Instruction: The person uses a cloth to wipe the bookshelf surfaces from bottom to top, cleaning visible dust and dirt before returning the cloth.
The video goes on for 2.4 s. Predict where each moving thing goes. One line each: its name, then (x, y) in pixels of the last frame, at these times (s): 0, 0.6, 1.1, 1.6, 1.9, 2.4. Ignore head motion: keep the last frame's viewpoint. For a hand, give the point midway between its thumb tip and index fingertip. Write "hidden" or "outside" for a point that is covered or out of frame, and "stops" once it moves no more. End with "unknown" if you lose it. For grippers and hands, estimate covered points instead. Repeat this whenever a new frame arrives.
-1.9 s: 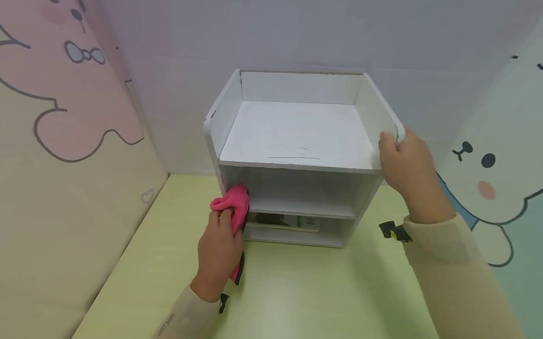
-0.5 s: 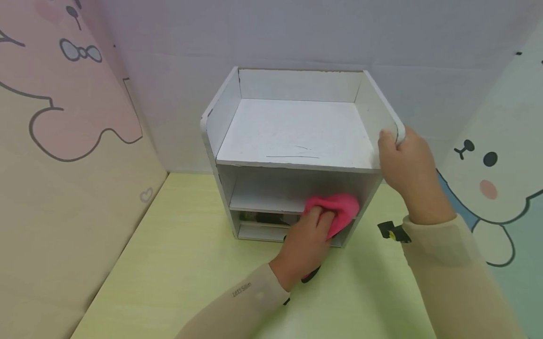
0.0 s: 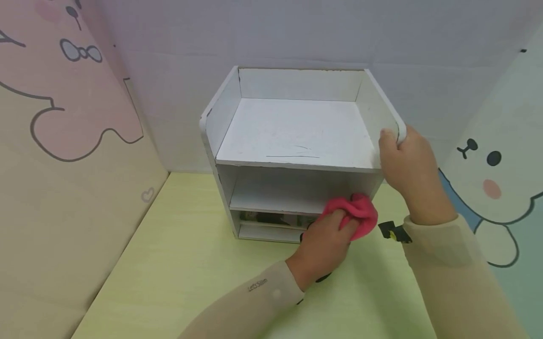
pink and black cleaning cloth: (352, 217) (352, 234) (329, 253) (340, 247) (341, 248) (345, 248)
left hand: (350, 229) (342, 248) (325, 235) (331, 221) stops

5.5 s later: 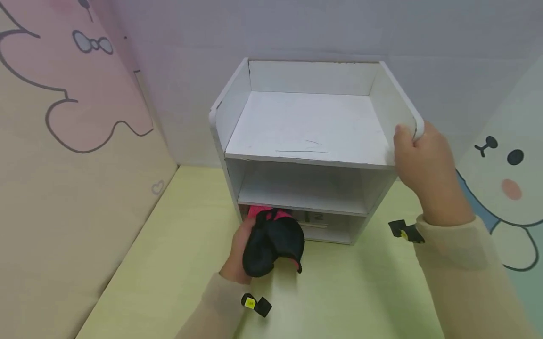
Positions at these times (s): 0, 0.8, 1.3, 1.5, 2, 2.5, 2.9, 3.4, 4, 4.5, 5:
pink and black cleaning cloth: (273, 239) (258, 226) (263, 220) (259, 217) (229, 227) (236, 228) (251, 223) (251, 230) (266, 237) (293, 243) (325, 252)
left hand: (255, 211) (248, 218) (269, 222) (272, 225) (253, 221) (255, 228) (259, 229) (253, 237) (269, 248) (302, 255) (335, 260)

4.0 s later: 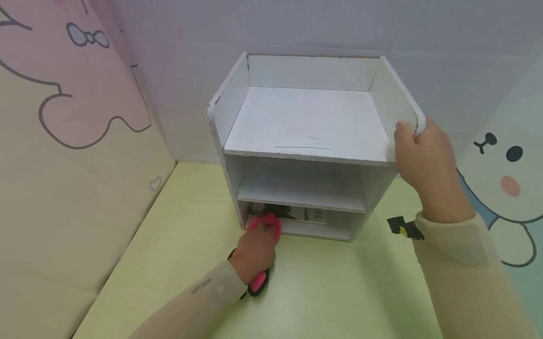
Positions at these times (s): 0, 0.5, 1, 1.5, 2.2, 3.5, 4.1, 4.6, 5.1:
pink and black cleaning cloth: (265, 234) (292, 239) (324, 248) (343, 252) (350, 248) (347, 242) (340, 240) (323, 240) (293, 238)
left hand: (268, 244) (301, 252) (334, 256) (349, 229) (344, 217) (352, 256) (343, 255) (329, 254) (297, 248)

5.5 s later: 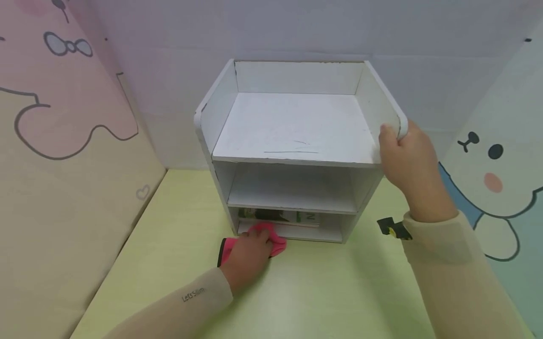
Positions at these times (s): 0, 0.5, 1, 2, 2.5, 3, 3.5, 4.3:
pink and black cleaning cloth: (259, 240) (240, 240) (239, 241) (265, 234) (294, 250) (319, 239) (332, 239) hidden
left hand: (262, 249) (241, 251) (236, 247) (257, 237) (285, 245) (307, 236) (314, 242) unknown
right hand: (388, 124) (389, 124) (389, 124) (385, 167) (316, 235) (317, 237) (320, 234) unknown

